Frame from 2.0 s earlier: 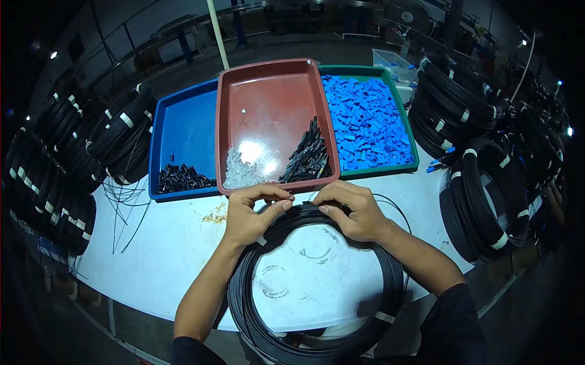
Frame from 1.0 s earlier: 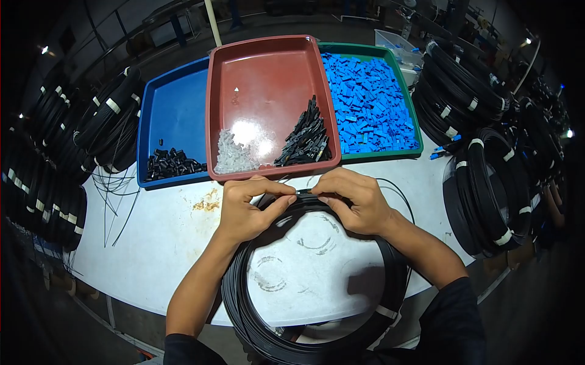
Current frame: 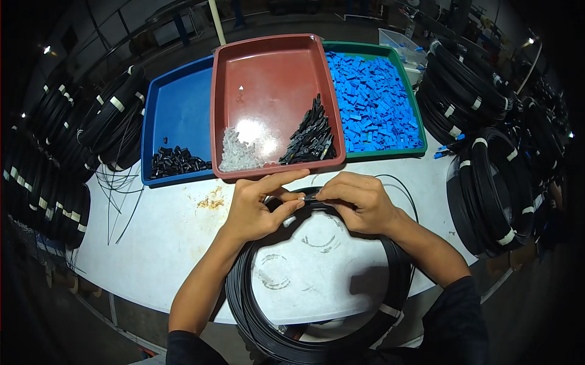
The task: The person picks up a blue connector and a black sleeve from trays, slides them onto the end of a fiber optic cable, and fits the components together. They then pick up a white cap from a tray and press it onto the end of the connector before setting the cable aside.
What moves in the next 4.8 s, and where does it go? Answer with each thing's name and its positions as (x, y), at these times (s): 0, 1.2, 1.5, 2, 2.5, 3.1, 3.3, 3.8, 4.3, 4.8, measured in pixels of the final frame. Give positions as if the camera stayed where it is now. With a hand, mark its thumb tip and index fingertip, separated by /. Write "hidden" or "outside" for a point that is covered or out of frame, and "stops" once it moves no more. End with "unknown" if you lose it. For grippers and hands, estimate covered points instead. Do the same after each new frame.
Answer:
coiled black fiber optic cable: (310, 200) (311, 198) (313, 197) (312, 198) (313, 198) (313, 198) (313, 198) (310, 200) (298, 205) (298, 202)
left hand: (297, 203)/(302, 172) (304, 222)/(302, 205) (305, 220)/(300, 206) (309, 221)/(298, 208) (303, 218)/(299, 209) (305, 219)/(300, 209) (304, 218)/(300, 209) (305, 215)/(300, 205) (288, 183)/(291, 173) (361, 143)/(369, 142)
right hand: (333, 201)/(322, 196) (324, 207)/(324, 200) (324, 209)/(327, 205) (323, 210)/(327, 204) (324, 210)/(327, 204) (325, 211)/(328, 204) (326, 212)/(329, 204) (322, 208)/(321, 197) (320, 212)/(318, 205) (318, 215)/(319, 205)

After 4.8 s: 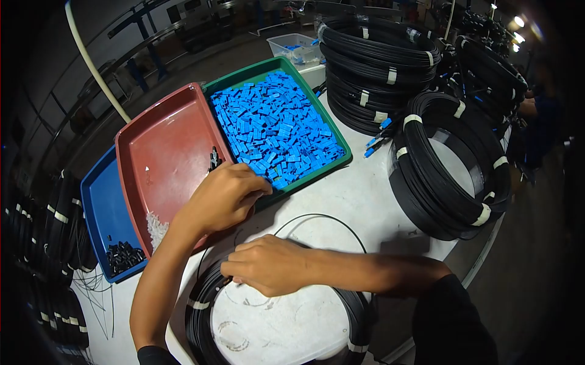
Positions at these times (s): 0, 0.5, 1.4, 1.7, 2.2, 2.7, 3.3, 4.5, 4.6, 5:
blue connector housing: hidden hidden hidden hidden hidden (288, 134) (212, 185) (189, 275) (189, 274) (195, 282)
left hand: (256, 193)/(266, 187) (281, 173)/(290, 168) (278, 161)/(280, 154) (294, 155)/(298, 144) (288, 163)/(289, 152) (295, 143)/(290, 135) (201, 192)/(208, 165) (204, 280)/(195, 270) (205, 279)/(196, 270) (208, 282)/(203, 274)
right hand: (239, 283)/(237, 274) (242, 281)/(233, 273) (244, 280)/(234, 272) (243, 280)/(235, 273) (241, 281)/(235, 273) (238, 284)/(235, 273) (240, 283)/(232, 274) (238, 280)/(219, 276) stops

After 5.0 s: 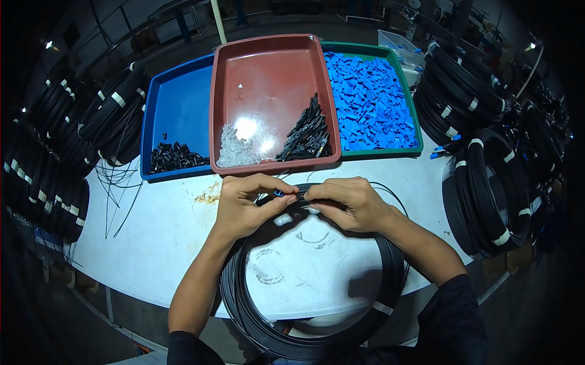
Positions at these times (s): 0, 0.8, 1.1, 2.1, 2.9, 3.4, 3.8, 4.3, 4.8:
blue connector housing: (278, 193) (279, 193) (279, 192) (273, 180) (292, 193) (296, 196) (293, 194) (290, 199) (292, 207)
left hand: (290, 197)/(292, 187) (289, 200)/(289, 189) (290, 199)/(292, 185) (282, 192)/(274, 175) (291, 201)/(280, 197) (294, 203)/(288, 189) (294, 200)/(290, 185) (293, 205)/(289, 182) (297, 212)/(299, 187)
right hand: (316, 210)/(307, 196) (315, 211)/(308, 198) (315, 211)/(308, 198) (319, 196)/(316, 185) (319, 195)/(315, 186) (318, 194)/(327, 180) (320, 193)/(323, 183) (316, 204)/(319, 195) (320, 206)/(319, 200)

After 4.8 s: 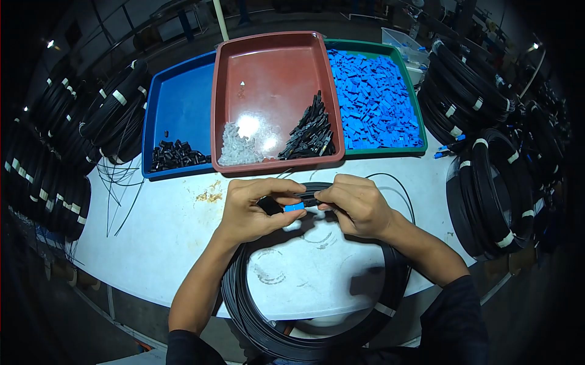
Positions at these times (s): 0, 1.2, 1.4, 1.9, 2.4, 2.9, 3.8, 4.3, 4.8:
left hand: (300, 212)/(302, 187) (300, 210)/(300, 184) (301, 210)/(302, 187) (301, 208)/(301, 186) (302, 205)/(300, 189) (303, 209)/(300, 199) (301, 210)/(297, 202) (301, 212)/(296, 204) (305, 209)/(301, 199)

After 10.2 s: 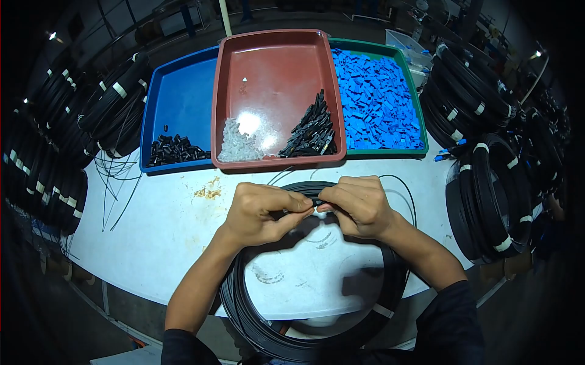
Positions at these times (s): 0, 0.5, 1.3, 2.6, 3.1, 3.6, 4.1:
right hand: (321, 206)/(326, 198) (324, 205)/(329, 199) (320, 203)/(327, 197) (320, 205)/(324, 196) (328, 206)/(326, 201) (325, 202)/(326, 200) (334, 198)/(329, 199)

